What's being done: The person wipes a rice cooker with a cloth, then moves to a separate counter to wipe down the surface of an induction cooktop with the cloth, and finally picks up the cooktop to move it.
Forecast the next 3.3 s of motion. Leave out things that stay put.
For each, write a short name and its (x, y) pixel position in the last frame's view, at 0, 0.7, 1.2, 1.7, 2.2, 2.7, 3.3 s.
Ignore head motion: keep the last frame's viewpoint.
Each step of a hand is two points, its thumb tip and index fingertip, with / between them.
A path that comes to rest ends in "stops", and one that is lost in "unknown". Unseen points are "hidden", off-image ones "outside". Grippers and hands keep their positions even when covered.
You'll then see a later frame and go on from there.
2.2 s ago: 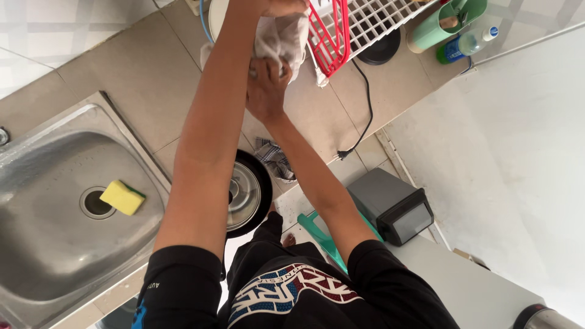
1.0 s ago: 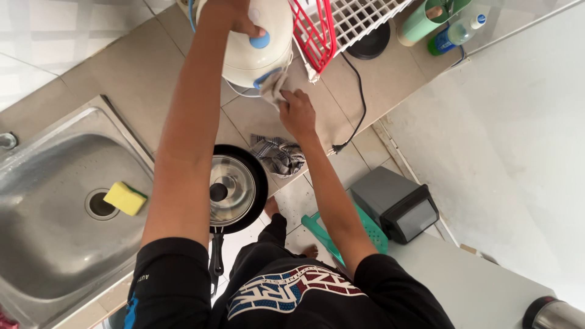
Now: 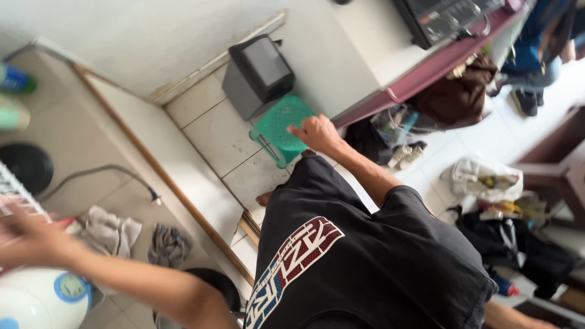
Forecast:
grey plaid cloth: (170, 245) (170, 245) (170, 245) (189, 67) (342, 126) (559, 27) (499, 87)
black induction cooktop: (448, 16) (448, 16) (448, 16) (448, 16) (448, 16) (448, 16) (522, 2)
right hand: (291, 129)/(313, 137) (522, 92)/(535, 71) (559, 161)/(555, 151) (439, 191)/(441, 185) (370, 110)/(365, 92) (562, 13)/(577, 18) (520, 50)/(530, 61)

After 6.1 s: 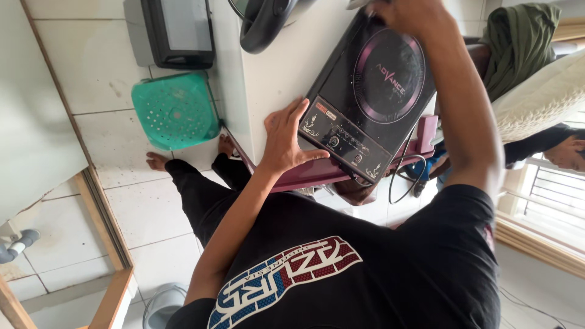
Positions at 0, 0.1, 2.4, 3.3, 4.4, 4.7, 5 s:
grey plaid cloth: (367, 5) (344, 43) (398, 110) (353, 146) (427, 111) (421, 120) (415, 129)
black induction cooktop: (375, 96) (373, 95) (380, 105) (379, 110) (392, 102) (396, 98) (388, 102)
left hand: (330, 156)/(304, 101) (330, 154)/(305, 99) (334, 155)/(309, 107) (323, 148)/(311, 109) (350, 173)/(372, 123) (357, 172)/(373, 121) (354, 171)/(369, 121)
right hand: (367, 14)/(370, 12) (363, 37)/(355, 35) (383, 117)/(387, 100) (355, 152)/(363, 139) (433, 106)/(433, 108) (426, 99)/(425, 104) (425, 105)/(427, 103)

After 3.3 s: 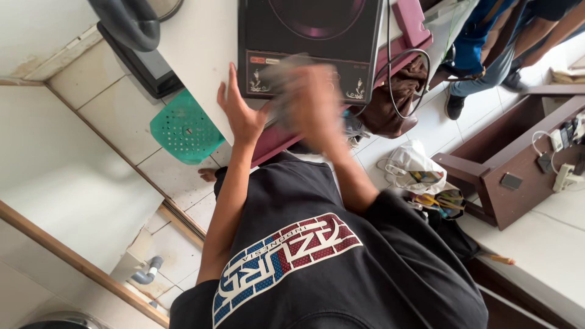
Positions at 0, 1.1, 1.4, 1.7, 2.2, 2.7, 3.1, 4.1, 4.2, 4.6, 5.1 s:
grey plaid cloth: (291, 87) outside (380, 13) (377, 27) (374, 51) (377, 76) (384, 31) (378, 53) (379, 48) (369, 40) (313, 47)
black induction cooktop: (311, 32) (313, 16) (313, 10) (311, 18) (309, 15) (309, 25) (312, 29) (309, 15) (313, 14) (308, 26) (308, 26)
left hand: (278, 103)/(243, 72) (315, 114)/(307, 51) (318, 110)/(306, 49) (317, 110)/(305, 50) (317, 101)/(305, 43) (318, 99)/(304, 43) (319, 104)/(305, 46) (319, 97)/(300, 45) (316, 90)/(298, 39) (257, 61)/(232, 33) (254, 60)/(240, 40)
right hand: (298, 91)/(296, 74) outside outside outside (379, 58)/(380, 46) (377, 86)/(376, 77) (380, 50)/(382, 46) (378, 61)/(379, 53) (379, 58)/(380, 50) (360, 51)/(363, 44) (296, 60)/(287, 52)

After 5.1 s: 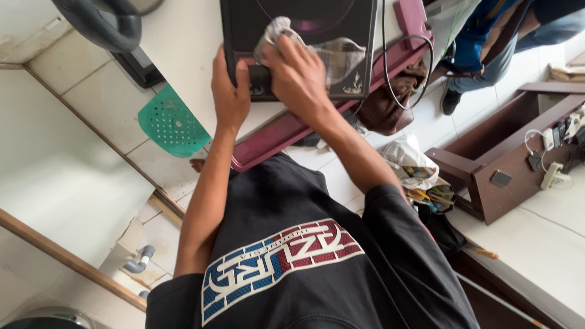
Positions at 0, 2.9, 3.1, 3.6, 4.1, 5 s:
grey plaid cloth: (306, 50) outside outside outside outside (273, 20)
black induction cooktop: (302, 27) outside outside outside outside outside
left hand: (242, 63)/(227, 40) (239, 60)/(222, 35) (233, 64)/(222, 38) (220, 67)/(222, 40) (215, 74)/(221, 41) (235, 72)/(218, 50)
right hand: (288, 64)/(279, 54) outside outside (246, 15)/outside outside unknown

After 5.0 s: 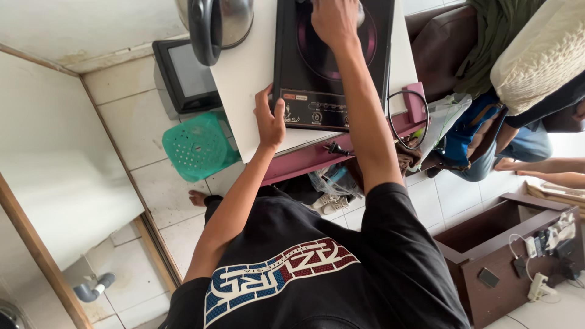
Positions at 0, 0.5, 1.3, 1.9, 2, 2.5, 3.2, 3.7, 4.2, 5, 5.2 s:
grey plaid cloth: (314, 76) (312, 115) (347, 108) (262, 149) (287, 155) stops
black induction cooktop: (333, 53) (332, 60) (329, 74) (333, 70) stops
black cooktop power cord with plug: (409, 121) (409, 121) (409, 121) (409, 121) (409, 121) (406, 129) (387, 158) (371, 186) (311, 190) (275, 152) (375, 198)
left hand: (282, 100)/(273, 84) (279, 99)/(273, 85) (280, 102)/(274, 86) (209, 166)/(210, 154) (209, 172)/(207, 159) (284, 150)/(282, 140) (365, 214)/(364, 187) (338, 192)/(358, 189) (292, 161)/(276, 124) (262, 165)/(253, 175) (366, 222)/(321, 206)

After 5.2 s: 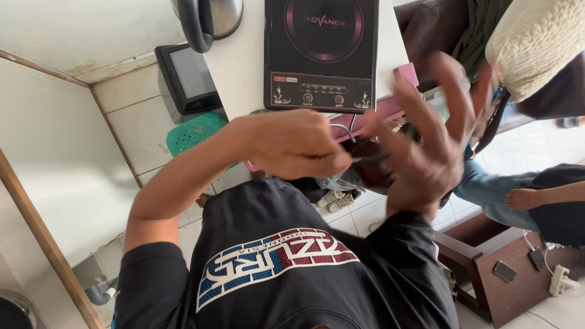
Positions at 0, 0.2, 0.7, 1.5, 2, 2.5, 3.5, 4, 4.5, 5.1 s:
black induction cooktop: (321, 44) (321, 44) (321, 44) (316, 39) (372, 28) (140, 185) outside outside outside outside
black cooktop power cord with plug: (361, 157) (393, 124) (395, 62) (316, 43) (369, 73) (209, 176) outside outside outside outside
left hand: (340, 155)/(301, 153) (367, 137)/(343, 126) (326, 143)/(318, 144) (283, 57)/(259, 49) (278, 103)/(253, 62) (109, 279)/(86, 240) outside outside outside outside
right hand: (366, 125)/(397, 116) (412, 93)/(424, 87) (473, 16)/(478, 17) (373, 38)/(374, 55) (441, 102)/(457, 93) (255, 198)/(256, 182) outside outside outside outside

